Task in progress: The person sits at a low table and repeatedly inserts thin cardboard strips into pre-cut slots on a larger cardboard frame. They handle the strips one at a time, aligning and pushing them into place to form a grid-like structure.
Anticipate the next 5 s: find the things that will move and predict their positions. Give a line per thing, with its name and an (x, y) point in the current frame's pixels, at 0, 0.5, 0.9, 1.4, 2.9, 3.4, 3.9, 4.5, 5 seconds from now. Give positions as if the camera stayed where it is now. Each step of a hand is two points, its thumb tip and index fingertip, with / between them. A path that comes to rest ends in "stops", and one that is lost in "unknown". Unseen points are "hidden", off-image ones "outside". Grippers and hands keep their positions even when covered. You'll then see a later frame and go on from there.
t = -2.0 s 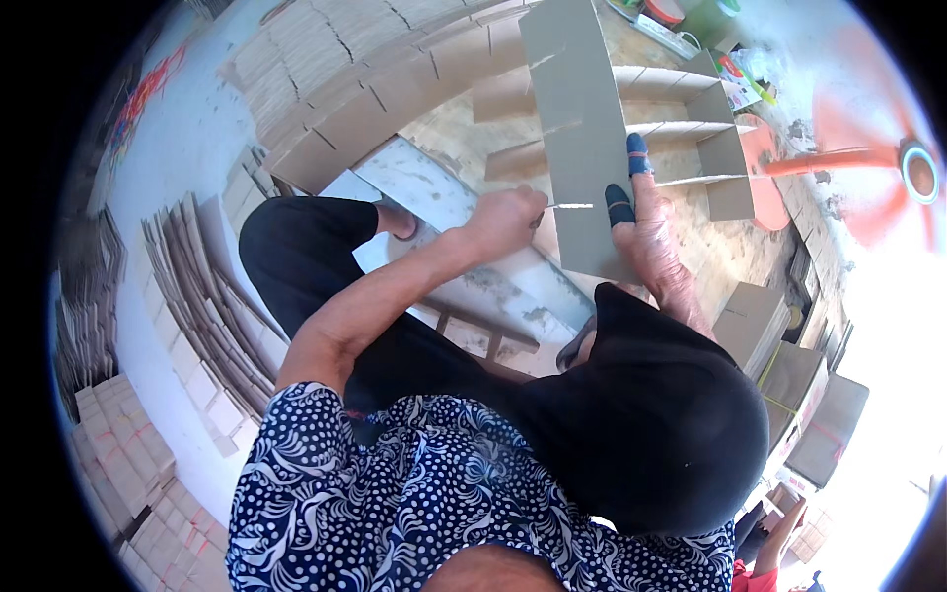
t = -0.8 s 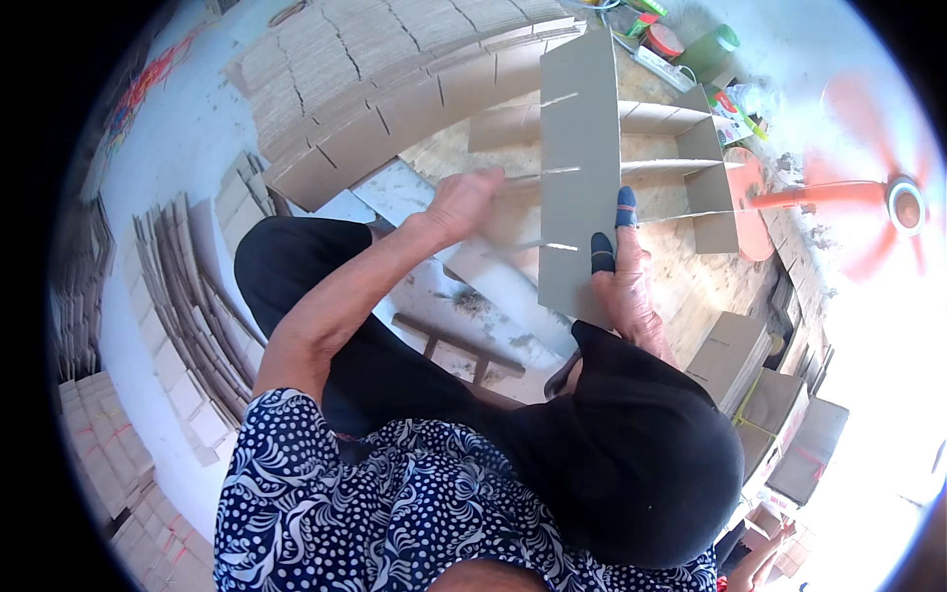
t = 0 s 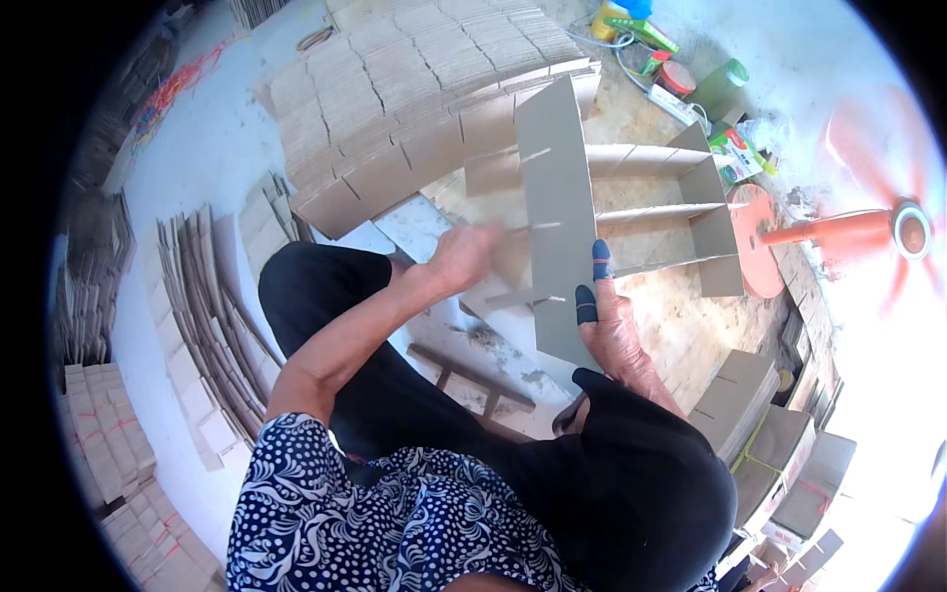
cardboard divider grid: (607, 219) (606, 214) (600, 225) (608, 236) (572, 248) (540, 248) (536, 257) (571, 244) (590, 248)
short slotted cardboard strip: (559, 222) (558, 216) (537, 224) (535, 224) (478, 235) (482, 247) (479, 243) (478, 248) (494, 247)
short slotted cardboard strip: hidden hidden hidden hidden (700, 233) (601, 236) (584, 235) (556, 254) (553, 244)
short slotted cardboard strip: hidden hidden hidden hidden (647, 246) (669, 210) (669, 210) (663, 224) (661, 239)
left hand: (477, 248)/(487, 240) (474, 182)/(479, 172) (473, 188)/(479, 179) (466, 190)/(471, 181) (527, 320)/(529, 315) (529, 321)/(532, 313) (533, 325)/(535, 316) (519, 321)/(521, 312) (583, 317)/(582, 306)
right hand: (580, 317)/(598, 252) (575, 308)/(598, 240) (566, 312)/(570, 246) (563, 311)/(559, 279) (730, 264)/(728, 267) (657, 277)/(653, 227) (631, 264)/(613, 222) (648, 280)/(646, 258) (692, 265)/(697, 252)

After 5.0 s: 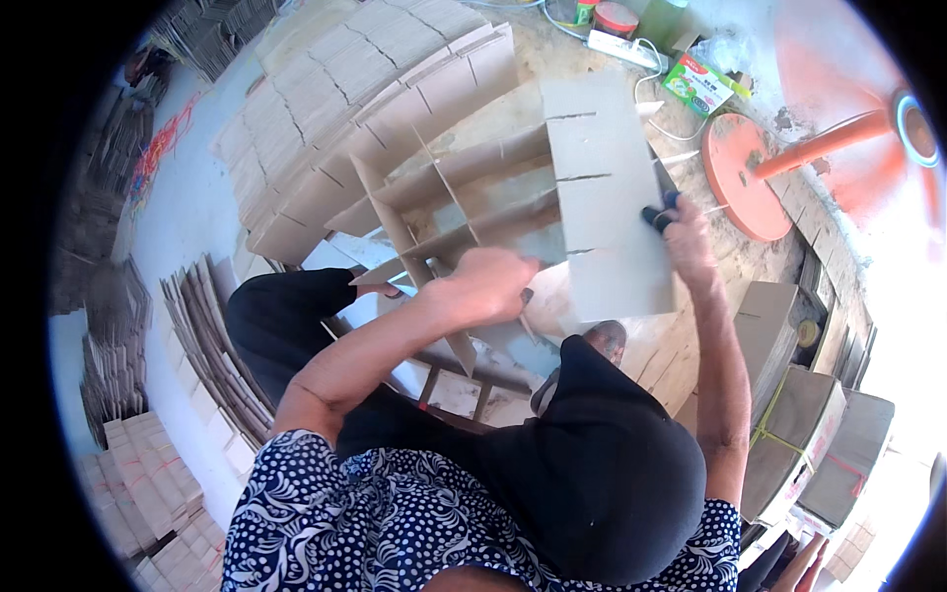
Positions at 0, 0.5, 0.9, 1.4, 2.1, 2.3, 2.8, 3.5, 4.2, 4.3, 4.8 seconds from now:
cardboard divider grid: (511, 219) (501, 221) (506, 221) (509, 217) (557, 222) (545, 221) (527, 230) (499, 239) (494, 234) (493, 234) (499, 228)
short slotted cardboard strip: (402, 244) (398, 257) (396, 255) (394, 261) (401, 237) (398, 248) (380, 270) (385, 283) (381, 273) stops
short slotted cardboard strip: (466, 225) (457, 225) (457, 226) (455, 225) (460, 219) (451, 220) (432, 239) (436, 248) stops
short slotted cardboard strip: (610, 189) (557, 171) (539, 183) (513, 193) (539, 213) (535, 235) (514, 246) (503, 217) stops
short slotted cardboard strip: hidden hidden hidden hidden (737, 384) (737, 384) (785, 374) (706, 222) (608, 184) (608, 183) (576, 188)
left hand: (516, 296)/(515, 284) (513, 293)/(521, 282) (517, 296)/(522, 285) (517, 289)/(525, 277) (503, 294)/(509, 287) (483, 305)/(488, 296) (469, 315)/(474, 306) (541, 287)/(547, 267) (560, 291)/(565, 281) stops
right hand: (649, 211)/(656, 196) (629, 204)/(609, 149) (609, 228)/(579, 178) (566, 253)/(537, 205) (548, 260)/(545, 240) (649, 307)/(655, 290) (773, 414)/(782, 411) (742, 309)/(760, 263) (672, 227)/(660, 186) (679, 239)/(657, 179) (623, 254)/(610, 227)

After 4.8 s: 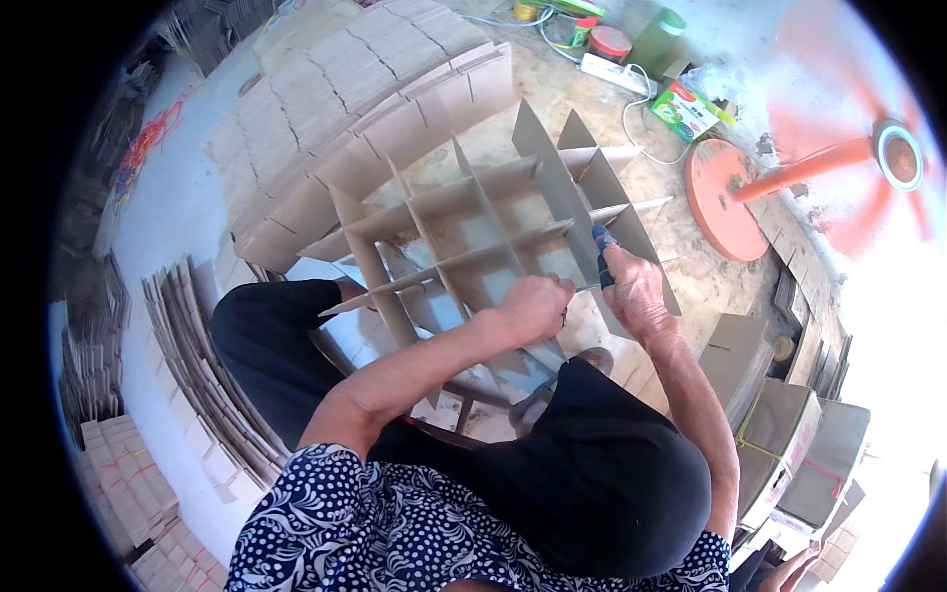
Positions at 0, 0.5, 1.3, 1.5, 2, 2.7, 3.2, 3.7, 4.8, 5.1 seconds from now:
cardboard divider grid: (496, 249) (493, 253) (490, 254) (492, 285) (558, 301) (204, 304) hidden hidden hidden hidden
short slotted cardboard strip: (382, 289) (382, 293) (383, 273) (358, 312) hidden hidden hidden hidden hidden hidden
short slotted cardboard strip: (435, 263) (435, 265) (443, 266) (411, 297) hidden hidden hidden hidden hidden hidden
short slotted cardboard strip: (503, 237) (504, 239) (516, 245) (477, 296) hidden hidden hidden hidden hidden hidden
short slotted cardboard strip: (574, 215) (567, 216) (576, 225) (558, 271) hidden hidden hidden hidden hidden hidden
short slotted cardboard strip: hidden hidden (726, 364) (726, 364) (713, 398) (823, 351) (589, 128) (545, 39) (573, 89) (564, 110)
long slotted cardboard strip: hidden hidden hidden hidden hidden hidden (385, 132) (431, 109) (483, 175) (493, 201)
left hand: (553, 312)/(558, 301) (553, 310)/(558, 300) (394, 413)/(419, 376) (403, 375)/(423, 339) (440, 302)/(460, 295) (207, 356)/(195, 347) (370, 159)/(372, 137) (430, 87)/(429, 73) (530, 171)/(538, 166) (542, 160)/(540, 137)
right hand: (614, 279)/(603, 253) (610, 281)/(594, 247) (581, 200)/(579, 179) (502, 271)/(498, 254) (694, 448)/(718, 433) (726, 402)/(742, 388) (622, 203)/(657, 149) (571, 130)/(596, 66) (593, 192)/(600, 134) (595, 201)/(611, 163)

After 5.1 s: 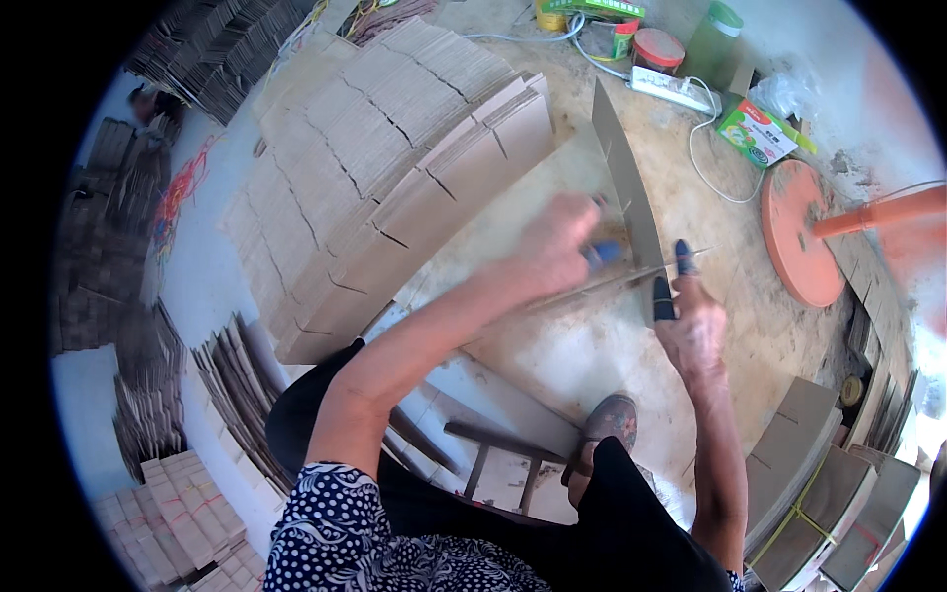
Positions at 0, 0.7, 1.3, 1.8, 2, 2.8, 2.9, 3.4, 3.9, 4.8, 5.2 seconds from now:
short slotted cardboard strip: (629, 192) (619, 173) (653, 218) (612, 233) (609, 238) (654, 244) (641, 239) (623, 254) (736, 193) stops
long slotted cardboard strip: (547, 300) (490, 364) (543, 371) (517, 355) (499, 359) (553, 390) (555, 389) (534, 400) (620, 345) (635, 386) (559, 403)
long slotted cardboard strip: (414, 222) (444, 230) (521, 253) (510, 309) (499, 315) (539, 346) (541, 346) (534, 350) (601, 296) (533, 338) (533, 338)
long slotted cardboard strip: hidden hidden (419, 220) (419, 220) (415, 192) (481, 236) (491, 237) (515, 265) (574, 217) (483, 278) (483, 278)
short slotted cardboard strip: hidden hidden hidden hidden hidden (787, 433) (787, 433) (787, 433) (787, 433) (811, 450) (581, 349)
left hand: (603, 243)/(598, 210) (492, 197)/(489, 188) (585, 234)/(588, 229) (544, 193)/(532, 147) (427, 147)/(412, 129) (525, 217)/(533, 213) (544, 212)/(548, 209) (579, 249)/(588, 230) (470, 416)/(474, 376) (517, 417)/(526, 417) (525, 420)/(528, 415)
right hand: (669, 289)/(687, 242) (667, 282)/(666, 179) (689, 318)/(692, 246) (648, 281)/(648, 221) (638, 279)/(636, 212) (686, 306)/(672, 239) (681, 308)/(664, 246) (649, 303)/(639, 231) (779, 239)/(771, 208) (762, 513)/(786, 498) (647, 428)/(659, 385)

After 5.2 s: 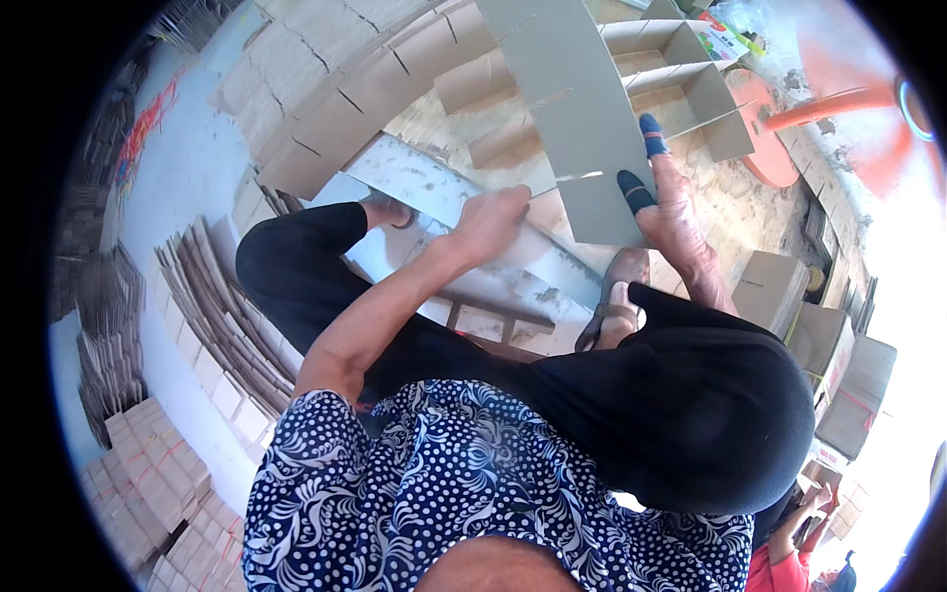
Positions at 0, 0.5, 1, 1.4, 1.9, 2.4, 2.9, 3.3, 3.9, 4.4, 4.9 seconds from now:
short slotted cardboard strip: (703, 92) (703, 92) (703, 92) (703, 92) (703, 92) (703, 92) (698, 92) (677, 90) (675, 86) (663, 79) (674, 95)
long slotted cardboard strip: (547, 189) (545, 186) (616, 143) (613, 148) (606, 141) (602, 153) (614, 147) (614, 167) (564, 188) stops
long slotted cardboard strip: (530, 130) (530, 130) (509, 127) (511, 134) (581, 88) (569, 106) (601, 96) (584, 102) (514, 150) (502, 144) (509, 151)
long slotted cardboard strip: (496, 74) (496, 74) (496, 74) (496, 74) (557, 50) (540, 56) (578, 49) (568, 58) (473, 90) (462, 95) (466, 96)
short slotted cardboard strip: (574, 111) (563, 112) (548, 103) (537, 118) (526, 104) (512, 128) (504, 141) (473, 138) (456, 157) (450, 142) (446, 146)
short slotted cardboard strip: hidden hidden (756, 297) (756, 297) (756, 297) (756, 297) (756, 297) (777, 326) (615, 122) (554, 89) (547, 98)
left hand: (515, 210)/(517, 206) (506, 209)/(514, 202) (486, 153)/(486, 128) (478, 146)/(485, 124) (451, 104)/(457, 97) (450, 101)/(455, 93) (531, 146)/(529, 125) (511, 192)/(516, 187) (520, 214)/(525, 208) (534, 210)/(539, 201) (532, 214)/(536, 206)
right hand: (636, 184)/(644, 120) (604, 182)/(617, 141) (596, 212)/(604, 135) (572, 210)/(592, 168) (578, 216)/(588, 141) (552, 213)/(550, 161) (691, 237)/(713, 215) (771, 364)/(777, 364) (658, 154)/(656, 103) (634, 130)/(610, 78) (603, 120)/(579, 87)

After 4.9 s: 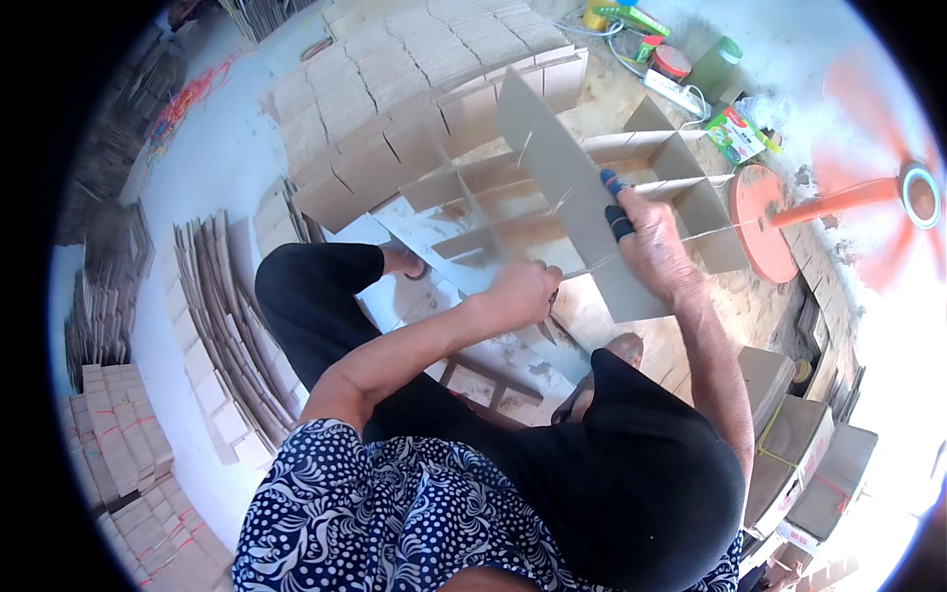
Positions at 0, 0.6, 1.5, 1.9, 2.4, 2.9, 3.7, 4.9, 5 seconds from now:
short slotted cardboard strip: (692, 189) (696, 187) (694, 192) (663, 191) (643, 159) (622, 129) (617, 132) (647, 139) (652, 138)
long slotted cardboard strip: (574, 274) (638, 254) (622, 268) (585, 286) (589, 282) (585, 281) (588, 287) (591, 285) (600, 283)
long slotted cardboard strip: (533, 229) (605, 203) (569, 220) (539, 232) (552, 233) (538, 239) (531, 244) (564, 231) (571, 231)
long slotted cardboard strip: (503, 170) (561, 158) (564, 170) (528, 184) (533, 184) (509, 181) (497, 188) (544, 176) (550, 176)
short slotted cardboard strip: (476, 215) (479, 211) (474, 227) (434, 245) (440, 248) (440, 253) (440, 256) (461, 250) (465, 248)
short slotted cardboard strip: (580, 200) (563, 201) (551, 217) (512, 242) (513, 236) (503, 235) (496, 227) (535, 227) (542, 227)
short slotted cardboard strip: (762, 377) (762, 377) (757, 414) (755, 288) (671, 230) (606, 208) (592, 208) (613, 230) (623, 230)
short slotted cardboard strip: hidden hidden hidden hidden (701, 176) (683, 189) (683, 189) (683, 189) (698, 241)
left hand: (544, 294)/(548, 286) (536, 286)/(538, 281) (586, 281)/(590, 274) (552, 298)/(554, 292) (560, 300)/(561, 293) (557, 301)/(561, 293) (557, 306)/(569, 293) (556, 298)/(562, 289) (565, 294)/(570, 284)
right hand: (624, 218)/(608, 183) (573, 234)/(570, 218) (746, 451)/(755, 448) (774, 316)/(772, 308) (698, 242)/(705, 202) (660, 224)/(644, 180) (641, 220)/(623, 185) (677, 262)/(680, 238) (697, 263)/(702, 240)

